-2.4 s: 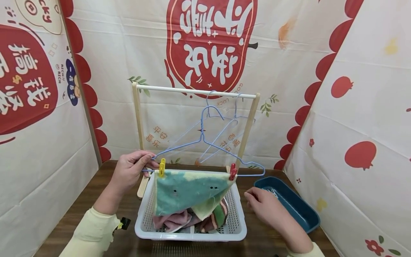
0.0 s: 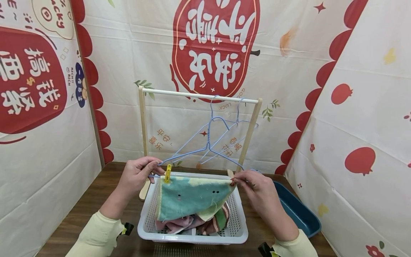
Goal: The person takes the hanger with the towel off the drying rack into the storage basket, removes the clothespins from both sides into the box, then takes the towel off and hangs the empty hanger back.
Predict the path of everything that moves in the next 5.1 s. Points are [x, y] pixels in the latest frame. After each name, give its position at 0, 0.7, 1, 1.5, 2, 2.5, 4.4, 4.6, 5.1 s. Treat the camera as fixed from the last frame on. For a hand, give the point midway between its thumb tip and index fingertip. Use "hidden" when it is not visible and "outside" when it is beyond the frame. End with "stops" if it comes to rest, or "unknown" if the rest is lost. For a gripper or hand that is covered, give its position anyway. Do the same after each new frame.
red clothespin: [234, 181] [237, 178] [244, 178] [250, 174] [254, 166] [265, 168] [272, 202] [272, 203] [273, 205]
right hand: [242, 180] [248, 174] [254, 172] [260, 169] [268, 170] [277, 173] [283, 204] unknown

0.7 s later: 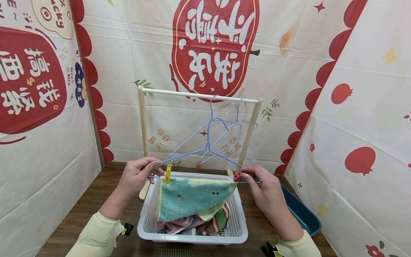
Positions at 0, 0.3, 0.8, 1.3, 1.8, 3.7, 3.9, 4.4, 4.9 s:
red clothespin: [238, 176] [244, 176] [250, 173] [253, 165] [264, 166] [271, 201] [272, 202] [273, 204] [274, 207]
right hand: [248, 174] [254, 172] [260, 168] [268, 170] [276, 172] [283, 203] unknown

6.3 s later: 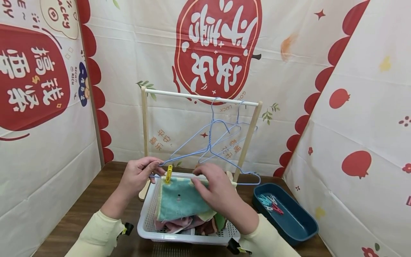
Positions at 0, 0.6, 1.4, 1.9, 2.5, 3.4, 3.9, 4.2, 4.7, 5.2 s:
yellow clothespin: [169, 173] [171, 174] [171, 174] [181, 168] [193, 173] [216, 172] [238, 165] [255, 160] [270, 160] [274, 177]
right hand: [199, 178] [177, 171] [178, 169] [186, 167] [195, 174] [219, 173] [243, 168] [260, 164] [276, 167] [282, 185]

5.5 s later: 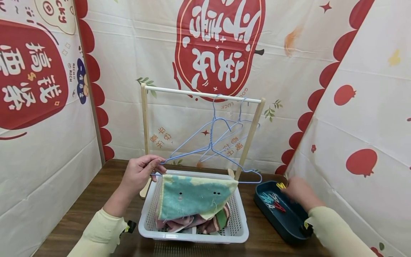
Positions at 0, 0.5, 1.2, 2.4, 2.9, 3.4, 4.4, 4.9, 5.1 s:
teal and pale yellow towel: [196, 196] [196, 196] [195, 196] [195, 196] [195, 196] [193, 197] [191, 195] [191, 189] [193, 187]
yellow clothespin: [281, 186] [281, 196] hidden [282, 205] stops
right hand: [290, 191] [291, 200] [289, 203] unknown

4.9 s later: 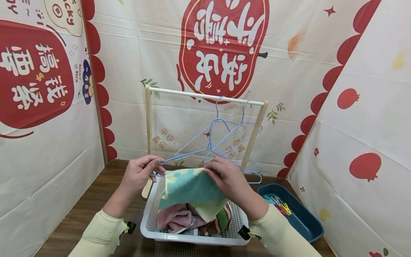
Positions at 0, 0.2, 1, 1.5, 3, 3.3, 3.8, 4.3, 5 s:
blue wire hanger: [210, 149] [209, 149] [208, 148] [208, 148] [206, 146] [205, 144] stops
teal and pale yellow towel: [194, 190] [195, 188] [202, 185] [205, 180] [229, 176] [220, 181] [199, 193] [191, 207] [182, 206]
right hand: [210, 171] [211, 168] [217, 155] [222, 149] [251, 133] [238, 144] [208, 162] [193, 184] [188, 196]

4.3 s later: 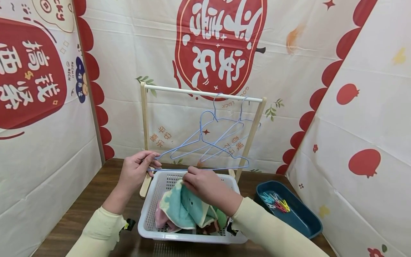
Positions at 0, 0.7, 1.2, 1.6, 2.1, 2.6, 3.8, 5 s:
blue wire hanger: [201, 140] [202, 140] [201, 141] [201, 141] [201, 140] [201, 140] [161, 120] [177, 107]
left hand: [164, 156] [164, 157] [163, 157] [162, 157] [162, 157] [162, 157] [113, 146] [146, 127]
right hand: [189, 184] [186, 195] [185, 200] [186, 198] [219, 188] [239, 192] stops

